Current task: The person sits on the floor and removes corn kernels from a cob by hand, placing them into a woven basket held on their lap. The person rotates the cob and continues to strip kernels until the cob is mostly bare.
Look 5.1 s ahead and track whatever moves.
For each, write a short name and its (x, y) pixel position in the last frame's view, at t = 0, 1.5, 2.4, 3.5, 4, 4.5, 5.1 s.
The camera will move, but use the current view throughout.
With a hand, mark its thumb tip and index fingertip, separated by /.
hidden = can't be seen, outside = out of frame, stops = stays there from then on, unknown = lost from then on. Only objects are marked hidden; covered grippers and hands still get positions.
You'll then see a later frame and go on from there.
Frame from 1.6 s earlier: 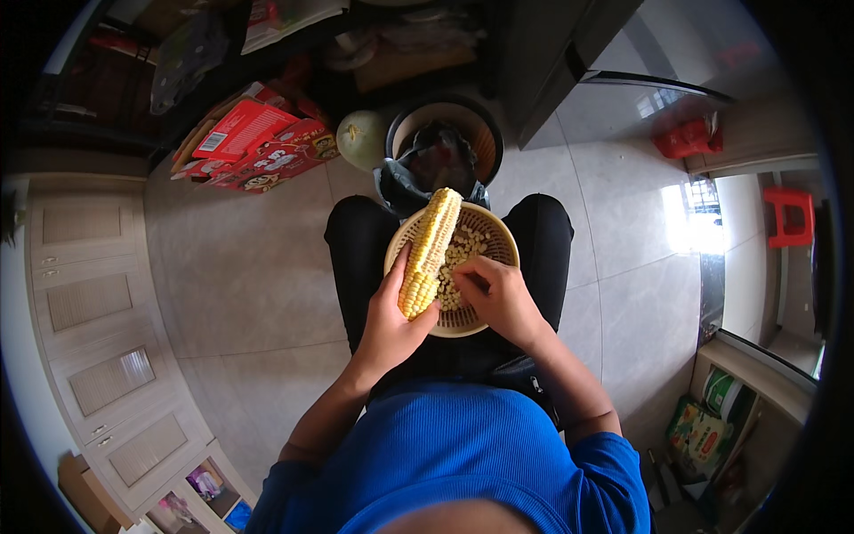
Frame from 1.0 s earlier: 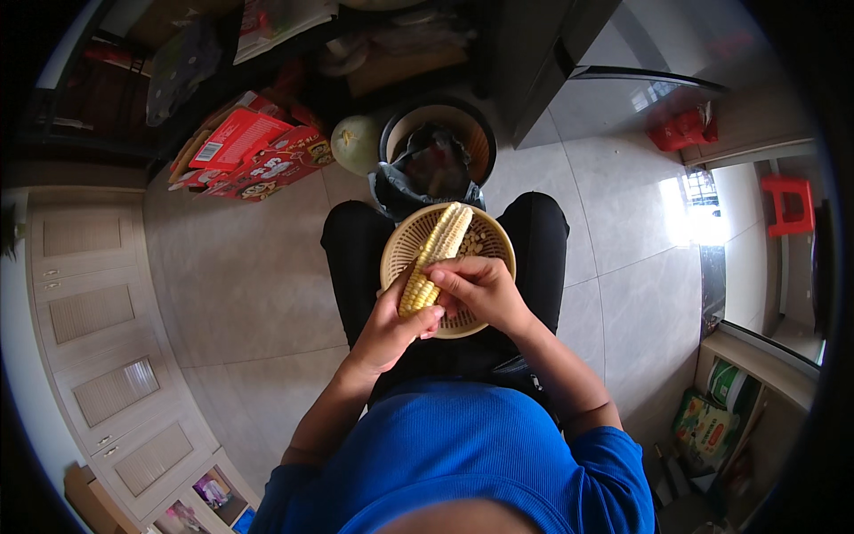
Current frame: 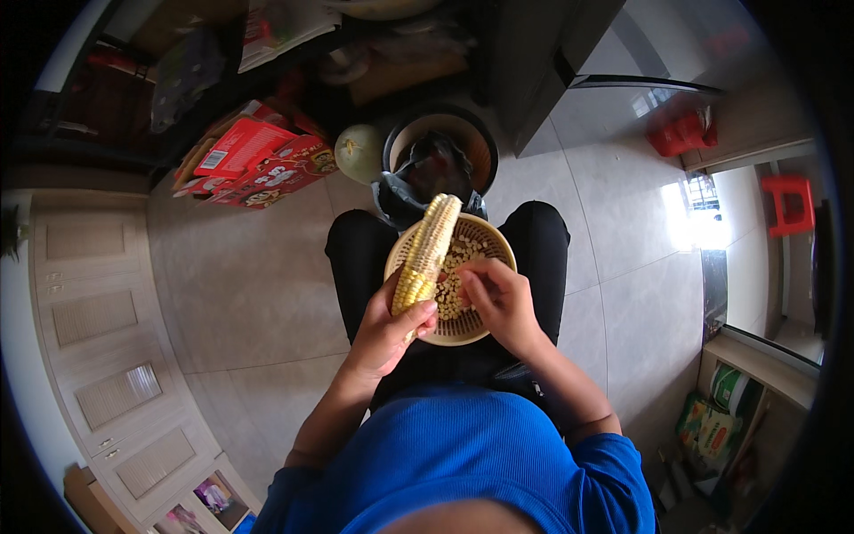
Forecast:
yellow corn cob: (426, 259) (424, 258) (436, 260) (440, 256) (446, 259) stops
left hand: (433, 302)/(433, 266) (425, 296)/(417, 258) (433, 308)/(418, 262) (450, 305)/(434, 256) (459, 304)/(447, 260) (461, 305)/(436, 253) (466, 304)/(433, 248)
right hand: (461, 281)/(459, 277) (458, 289)/(453, 274) (448, 300)/(446, 289) (444, 283)/(442, 279) (455, 284)/(457, 271) stops

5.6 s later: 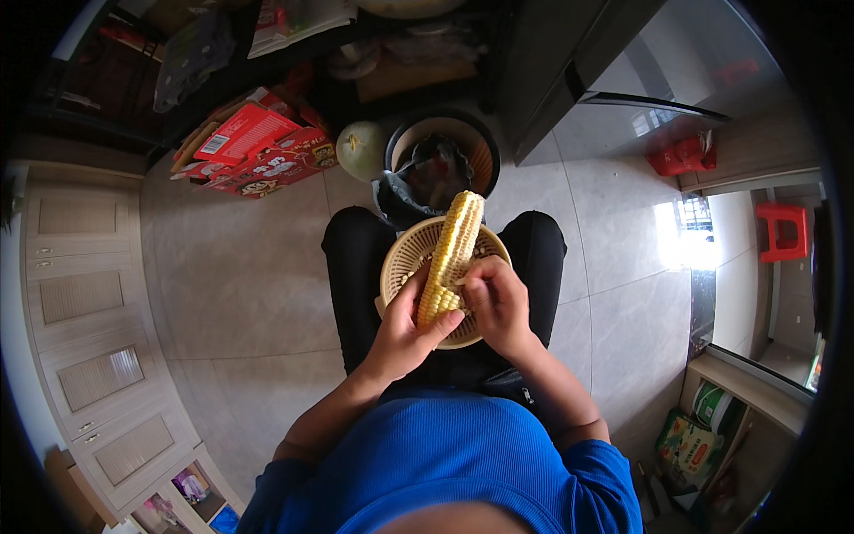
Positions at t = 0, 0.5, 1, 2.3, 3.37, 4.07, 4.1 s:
yellow corn cob: (450, 260) (431, 260) (438, 263) stops
left hand: (460, 312)/(445, 263) (441, 304)/(416, 254) (449, 313)/(421, 262) (453, 311)/(443, 273) (454, 310)/(441, 274) (443, 310)/(440, 274) (441, 309)/(439, 274)
right hand: (469, 281)/(472, 275) (446, 294)/(446, 282) (438, 294)/(442, 279) (448, 293)/(450, 282) (452, 287)/(453, 276) (456, 297)/(461, 287) (457, 298)/(461, 287)

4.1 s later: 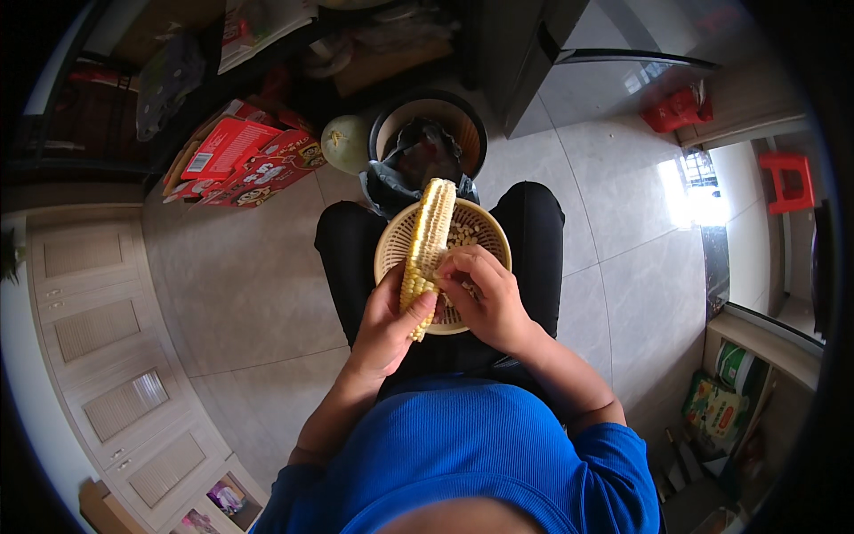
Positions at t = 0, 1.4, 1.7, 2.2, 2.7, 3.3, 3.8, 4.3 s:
left hand: (431, 295)/(428, 259) (396, 274)/(426, 278) (390, 271)/(422, 269) (399, 277)/(432, 279) (391, 272)/(426, 273) (395, 274)/(433, 278) (400, 278)/(431, 265) (402, 281)/(405, 248)
right hand: (447, 282)/(449, 271) (430, 291)/(424, 277) (443, 284)/(436, 272) (432, 289)/(428, 278) (442, 289)/(429, 278) (429, 295)/(423, 280) (431, 288)/(429, 275) (436, 290)/(438, 279)

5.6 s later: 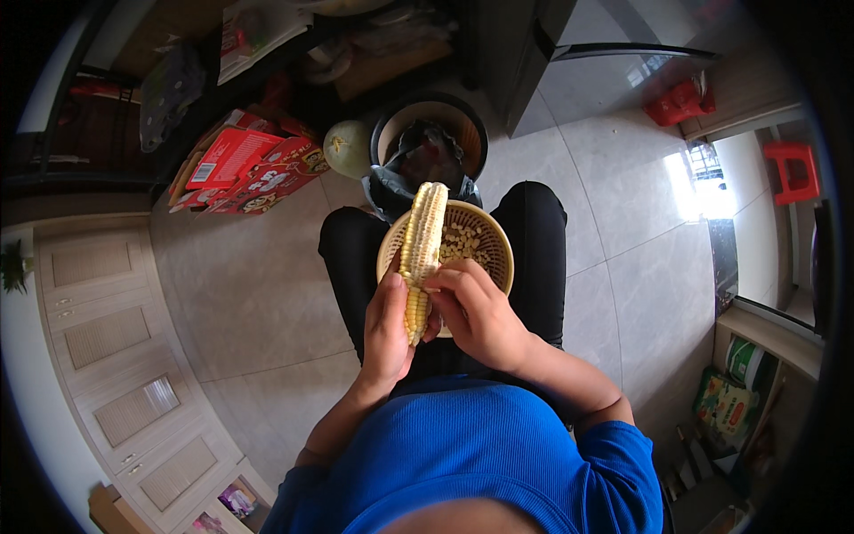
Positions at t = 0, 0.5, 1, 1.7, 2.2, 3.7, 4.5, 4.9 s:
yellow corn cob: (420, 260) (419, 255) (424, 256) (431, 256) (433, 255) (432, 256) (437, 265) (432, 263)
left hand: (392, 276)/(420, 254) (425, 302)/(401, 248) (439, 308)/(411, 250) (444, 303)/(416, 249) (445, 311)/(417, 256) (446, 313)/(419, 249) (445, 321)/(422, 255) (433, 307)/(421, 258)

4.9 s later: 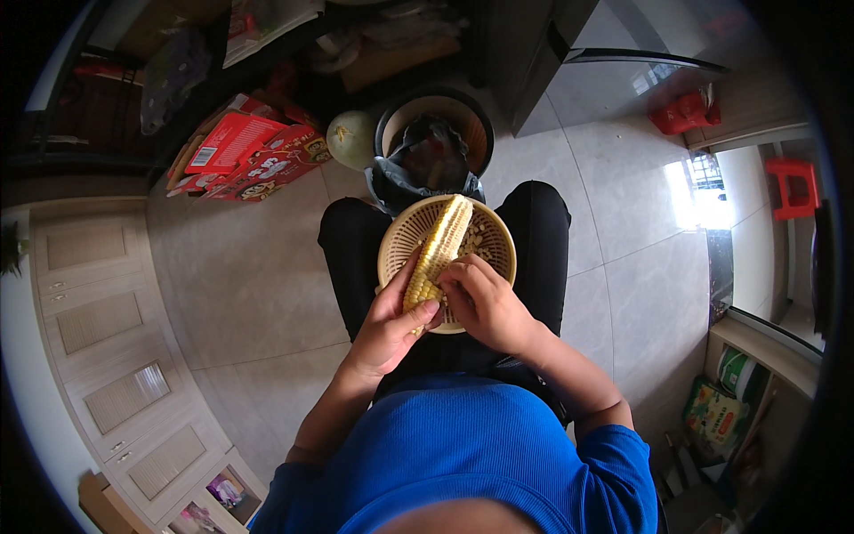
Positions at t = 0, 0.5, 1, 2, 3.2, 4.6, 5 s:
yellow corn cob: (436, 259) (433, 249) (436, 255) (433, 258) (422, 269) (459, 298) (454, 300)
left hand: (435, 303)/(424, 253) (440, 312)/(419, 245) (443, 316)/(422, 247) (438, 316)/(419, 248) (384, 264)/(408, 249) (446, 264)/(445, 239) (436, 258)/(454, 245)
right hand: (448, 290)/(450, 278) (439, 283)/(437, 278) (442, 289)/(441, 280) (443, 292)/(441, 282) (454, 292)/(452, 250) (463, 262)/(456, 246) (456, 271)/(455, 248)

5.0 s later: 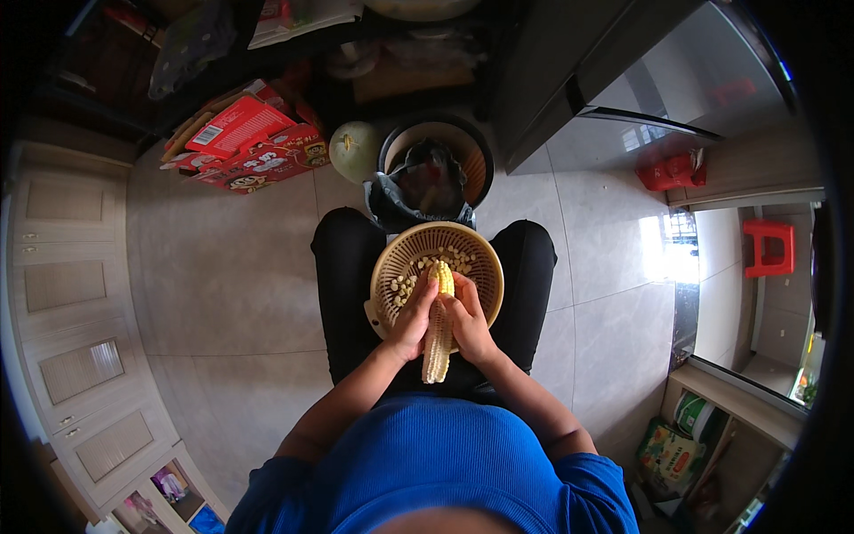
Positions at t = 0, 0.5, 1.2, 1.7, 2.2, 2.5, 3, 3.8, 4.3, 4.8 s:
yellow corn cob: (439, 322) (440, 320) (442, 320) (445, 321) (435, 313) (432, 308) (423, 309) (436, 315) stops
left hand: (429, 278)/(445, 269) (425, 277)/(440, 266) (431, 278)/(444, 264) (438, 288)/(443, 264) (425, 278)/(420, 259) (428, 283)/(413, 254) (412, 270)/(434, 271) (414, 274)/(433, 264) (414, 276)/(431, 263) (426, 282)/(431, 259)
right hand: (445, 294)/(446, 272) (445, 292)/(444, 270) (444, 291)/(448, 272) (457, 284)/(450, 271) (453, 291)/(440, 272) (444, 287)/(436, 273) (448, 276)/(437, 273) (441, 281)/(433, 274) stops

